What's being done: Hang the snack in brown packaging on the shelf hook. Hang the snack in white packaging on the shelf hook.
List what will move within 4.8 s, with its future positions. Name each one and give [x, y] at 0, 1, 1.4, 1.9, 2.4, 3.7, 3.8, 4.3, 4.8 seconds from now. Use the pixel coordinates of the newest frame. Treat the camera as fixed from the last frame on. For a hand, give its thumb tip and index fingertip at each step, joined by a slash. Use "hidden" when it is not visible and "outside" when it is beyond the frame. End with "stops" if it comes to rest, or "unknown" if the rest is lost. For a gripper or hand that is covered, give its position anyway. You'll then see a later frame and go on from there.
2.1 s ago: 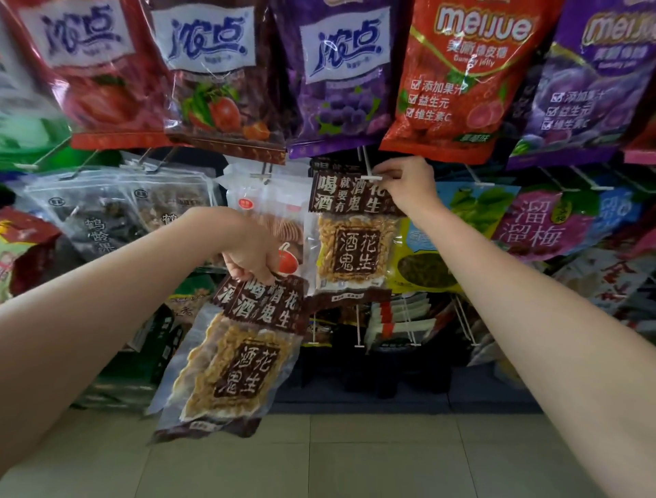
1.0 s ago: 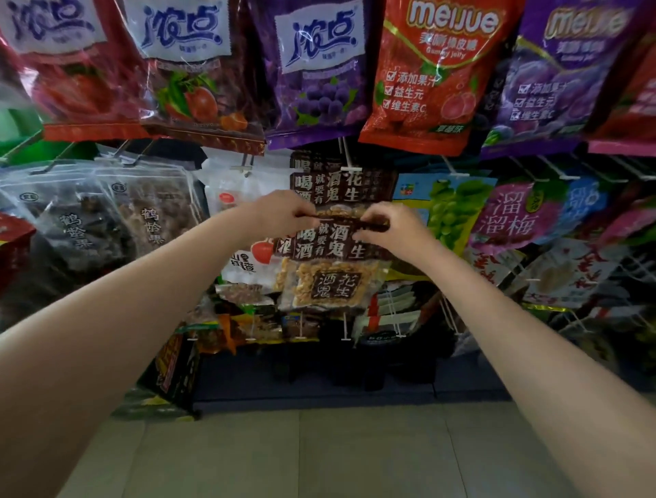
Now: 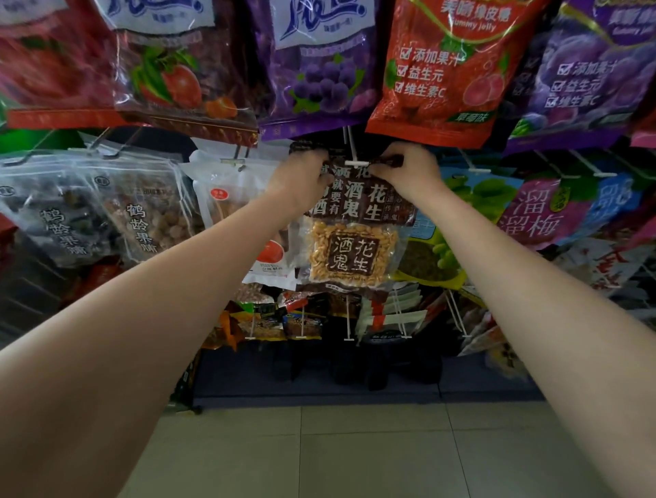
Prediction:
pair of brown peanut packets: [352, 236] [344, 224] [345, 227] [351, 220] stops
white hawthorn snack packet: [244, 221] [244, 221] [244, 221] [244, 221] [229, 221] [236, 231] [238, 239] [214, 229] [208, 224]
clear packet of brown dried fruit: [144, 216] [144, 216] [144, 216] [144, 216] [144, 216] [144, 216] [144, 216] [129, 210] [134, 217]
left hand: [331, 170]/[325, 158] [326, 171]/[326, 136] [318, 169]/[322, 145] [327, 182]/[317, 129] [249, 225]/[252, 206] [228, 178]/[214, 142] [223, 183]/[212, 147] [154, 233]/[165, 206] [92, 173]/[95, 132]
right hand: [370, 159]/[376, 154] [357, 166]/[359, 163] [358, 166]/[363, 138] [349, 178]/[365, 129] [317, 232]/[309, 195] [243, 176]/[258, 160] [247, 175]/[260, 156] [221, 234]/[210, 199] [146, 164]/[164, 146]

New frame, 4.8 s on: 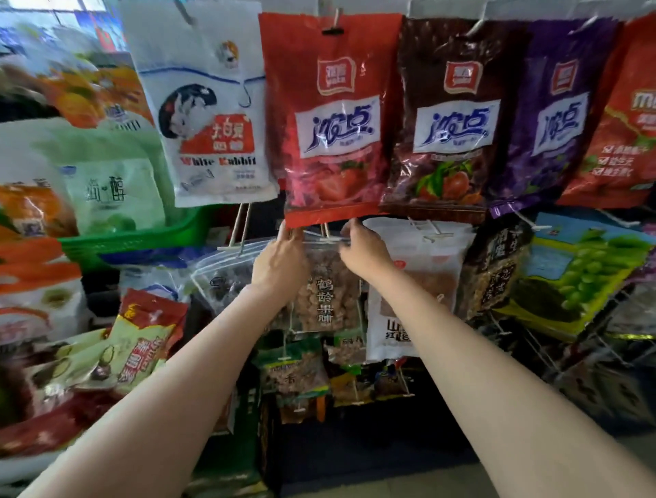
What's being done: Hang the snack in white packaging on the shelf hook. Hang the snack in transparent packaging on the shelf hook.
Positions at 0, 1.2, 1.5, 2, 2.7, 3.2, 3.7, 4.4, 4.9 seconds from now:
pair of brown peanut packets: [494, 269] [494, 269] [494, 269] [494, 269] [494, 269] [480, 274] [490, 275] [466, 274] [473, 280]
white hawthorn snack packet: [415, 287] [415, 287] [415, 287] [415, 287] [415, 287] [407, 301] [409, 290] stops
clear packet of brown dried fruit: [323, 290] [303, 283] [302, 287] [302, 287] [313, 299] [320, 291] stops
clear packet of dark dried fruit: [231, 287] [252, 298] [250, 294] [249, 302] [228, 292] [242, 301] stops
blue and yellow green pea packet: [569, 275] [569, 275] [569, 275] [569, 275] [569, 275] [569, 275] [572, 270] [602, 263] [602, 263]
left hand: [299, 255]/[297, 220] [233, 308]/[237, 282] [225, 258]/[217, 242] [223, 249]/[219, 253] [246, 296]/[259, 269] [419, 298]/[427, 271] [511, 274]/[509, 231] [488, 250]/[477, 224] [483, 256]/[472, 225]
right hand: [341, 242]/[346, 226] [326, 260]/[326, 225] [269, 290]/[249, 265] [274, 249]/[266, 252] [293, 291]/[290, 277] [495, 335]/[481, 319] [567, 290]/[570, 243] [510, 225]/[502, 218] [535, 231]/[521, 222]

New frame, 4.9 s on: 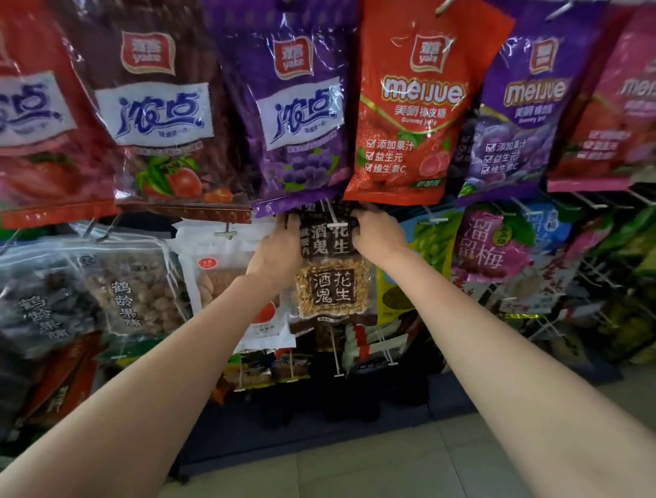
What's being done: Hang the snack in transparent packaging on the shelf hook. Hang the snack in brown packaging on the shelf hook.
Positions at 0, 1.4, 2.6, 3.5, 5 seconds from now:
blue and yellow green pea packet: [418, 262] [418, 262] [418, 268] [425, 258] [452, 262]
pink plum snack packet: [492, 244] [492, 244] [492, 244] [494, 243] [539, 247]
left hand: [300, 253]/[294, 218] [291, 243]/[288, 210] [387, 241]/[390, 209] [434, 268]/[448, 245] [458, 261]/[460, 235]
right hand: [355, 226]/[351, 215] [346, 227]/[343, 213] [439, 218]/[437, 201] [488, 270]/[491, 237] [491, 246]/[479, 245]

